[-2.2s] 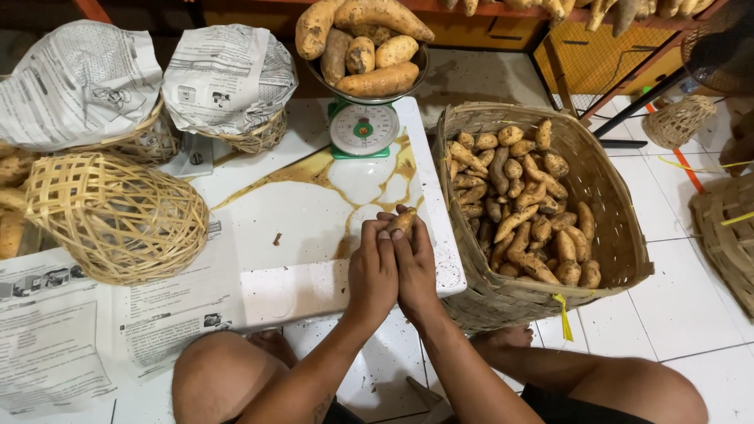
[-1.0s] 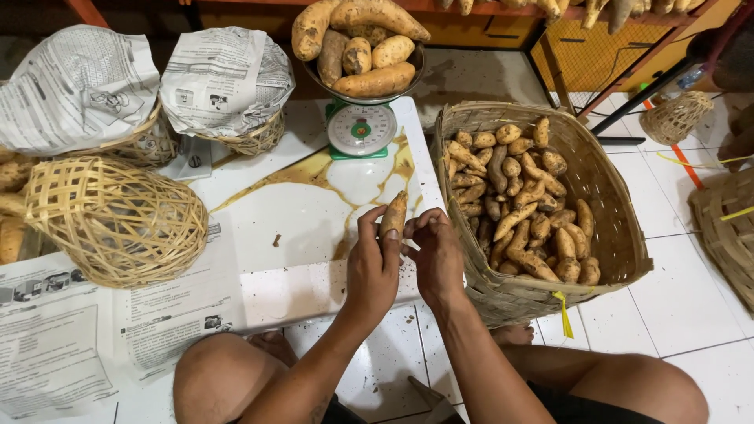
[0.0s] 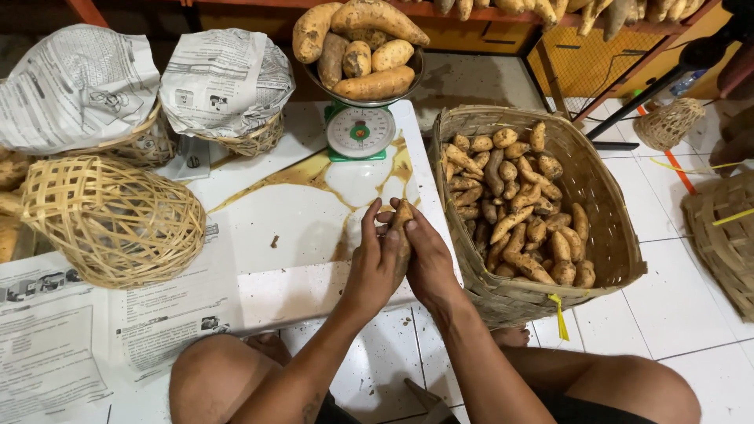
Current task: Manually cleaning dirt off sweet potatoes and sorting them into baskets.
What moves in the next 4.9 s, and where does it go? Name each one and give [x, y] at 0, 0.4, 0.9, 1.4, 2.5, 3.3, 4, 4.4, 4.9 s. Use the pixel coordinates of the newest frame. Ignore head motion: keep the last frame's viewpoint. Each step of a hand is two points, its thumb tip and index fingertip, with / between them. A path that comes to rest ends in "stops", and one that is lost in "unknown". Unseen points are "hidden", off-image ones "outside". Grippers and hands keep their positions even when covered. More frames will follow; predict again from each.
long dirty sweet potato: [401, 234] [416, 236] [400, 255] [415, 239] [403, 230] [402, 230] [396, 254] [404, 264] [386, 257]
left hand: [392, 232]/[381, 197] [416, 245]/[403, 208] [392, 225]/[400, 220] [417, 246]/[408, 220] [402, 237]/[388, 203] [397, 237]/[376, 208] [393, 232]/[389, 215] [408, 235]/[398, 201] [367, 230]/[373, 203]
right hand: [409, 222]/[394, 200] [438, 206]/[410, 211] [409, 236]/[401, 200] [436, 208]/[408, 218] [413, 219]/[395, 200] [408, 223]/[401, 193] [399, 229]/[395, 191] [411, 216]/[392, 204] [385, 237]/[385, 200]

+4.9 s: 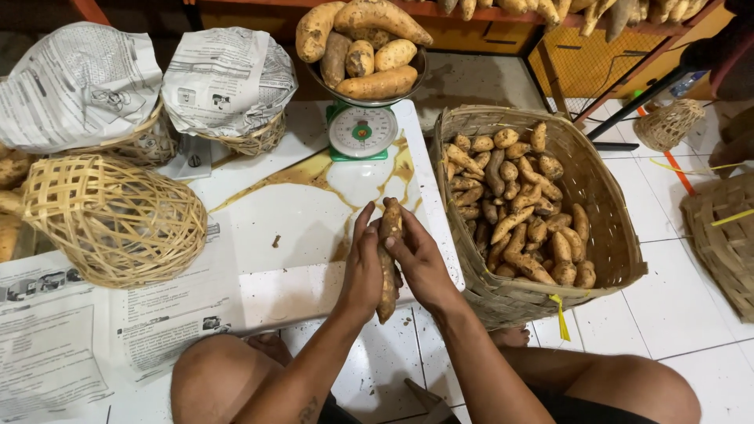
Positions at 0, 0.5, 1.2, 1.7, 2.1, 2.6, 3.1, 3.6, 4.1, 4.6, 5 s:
long dirty sweet potato: [388, 259] [404, 269] [400, 266] [391, 256] [396, 246] [400, 239] [395, 235] [389, 232] [414, 235] [401, 231] [396, 242]
left hand: [370, 232]/[375, 204] [396, 239]/[391, 208] [385, 231]/[384, 209] [376, 228]/[373, 202] [393, 236]/[386, 210] [402, 244]/[388, 206] [390, 240]/[379, 201] [387, 236]/[374, 197] [413, 255]/[393, 208] [398, 244]/[384, 201] [397, 237]/[379, 206]
right hand: [387, 239]/[387, 202] [422, 211]/[390, 219] [407, 215]/[383, 217] [386, 228]/[377, 212] [399, 218]/[382, 211] [419, 213]/[391, 218] [401, 220]/[386, 214] [389, 232]/[388, 208] [435, 208]/[400, 210] [412, 221]/[401, 202] [404, 223]/[396, 196]

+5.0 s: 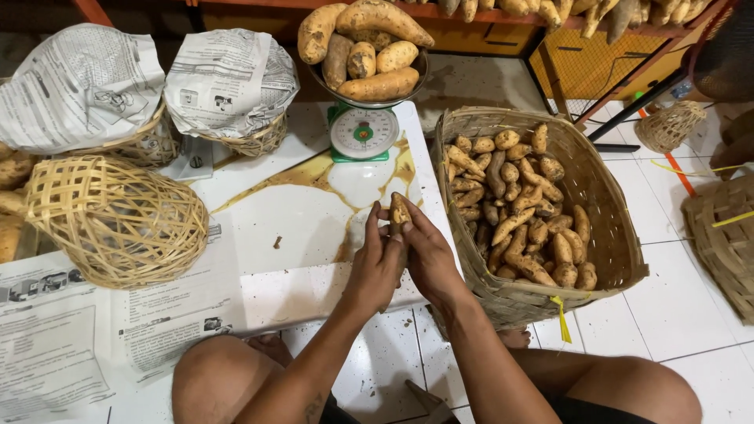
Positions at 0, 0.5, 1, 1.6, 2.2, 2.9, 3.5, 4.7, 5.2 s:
long dirty sweet potato: [396, 241] [405, 262] [395, 253] [389, 256] [394, 256] [389, 256] [389, 256] [389, 261] [398, 259]
left hand: [397, 236]/[379, 205] [406, 242]/[391, 207] [383, 229]/[384, 205] [374, 222]/[375, 207] [385, 231]/[382, 217] [378, 227]/[387, 211] [380, 229]/[374, 206] [380, 228]/[379, 211] [392, 231]/[388, 211]
right hand: [403, 222]/[396, 196] [422, 217]/[402, 204] [403, 228]/[397, 201] [390, 237]/[392, 205] [400, 223]/[395, 203] [395, 231]/[393, 203] [392, 234]/[389, 203] [391, 238]/[385, 216] [414, 211]/[396, 199]

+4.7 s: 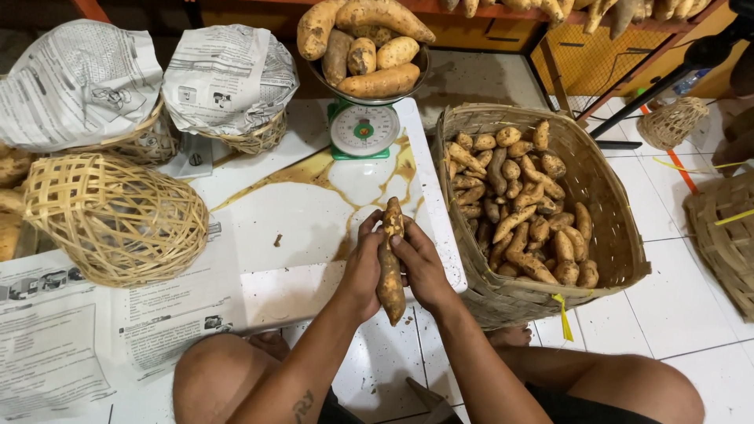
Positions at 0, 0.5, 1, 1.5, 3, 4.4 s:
long dirty sweet potato: [391, 260] [401, 259] [394, 258] [393, 256] [399, 240] [403, 235]
left hand: [383, 227]/[382, 210] [395, 230]/[391, 210] [395, 227]/[404, 225] [385, 224]/[403, 232] [397, 233]/[395, 200] [406, 245]/[391, 202]
right hand: [394, 237]/[388, 215] [417, 210]/[399, 198] [415, 220]/[396, 198] [413, 218]/[401, 194] [409, 222]/[394, 214] [427, 209]/[393, 214]

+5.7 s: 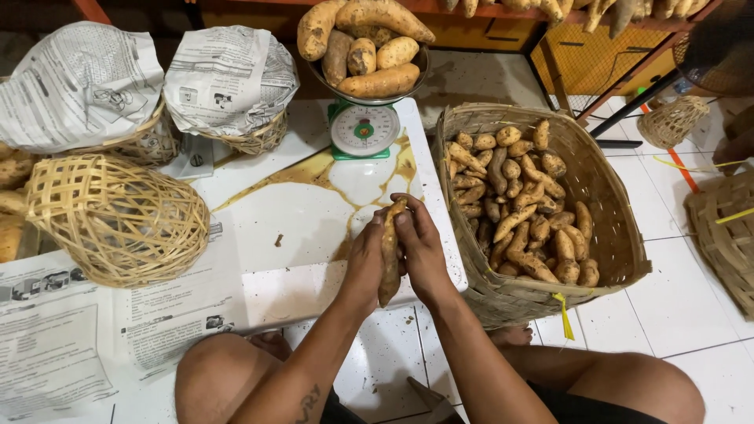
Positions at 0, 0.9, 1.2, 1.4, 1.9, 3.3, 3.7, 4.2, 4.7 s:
long dirty sweet potato: [390, 251] [395, 236] [394, 249] [389, 253] [392, 256] [399, 246] [396, 240] stops
left hand: [377, 215]/[400, 224] [384, 225]/[403, 225] [383, 225]/[399, 222] [374, 221]/[394, 239] [376, 218]/[394, 213] [388, 233]/[401, 227] [384, 226]/[404, 230] [385, 229]/[397, 222] [393, 240]/[394, 219]
right hand: [403, 214]/[397, 199] [398, 228]/[391, 207] [413, 219]/[389, 204] [408, 220]/[387, 201] [406, 223]/[387, 201] [418, 210]/[389, 208] [433, 209]/[419, 203] [407, 215]/[390, 201] [411, 218]/[390, 200]

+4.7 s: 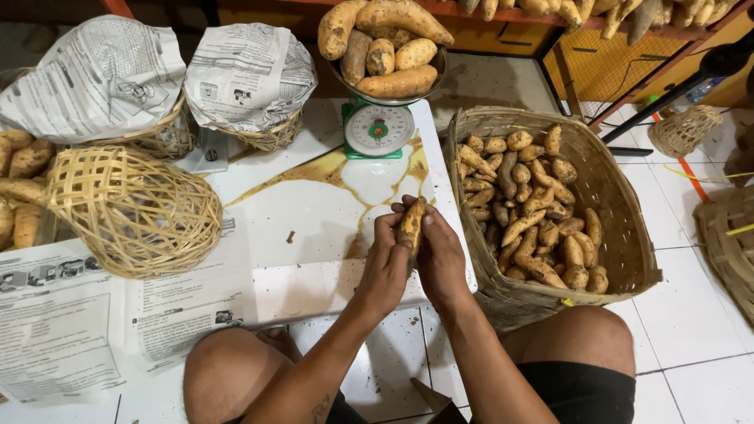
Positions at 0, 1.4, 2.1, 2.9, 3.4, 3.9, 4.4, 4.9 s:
left hand: [408, 240]/[408, 220] [407, 227]/[405, 193] [406, 231]/[397, 194] [396, 219]/[408, 220] [391, 221]/[407, 220] [415, 241]/[417, 222] [406, 228]/[414, 222] [388, 222]/[408, 234]
right hand: [427, 219]/[405, 200] [417, 223]/[412, 200] [425, 225]/[408, 194] [409, 228]/[406, 197] [404, 236]/[397, 199] [436, 217]/[414, 209] [425, 223]/[408, 195] [409, 233]/[408, 200]

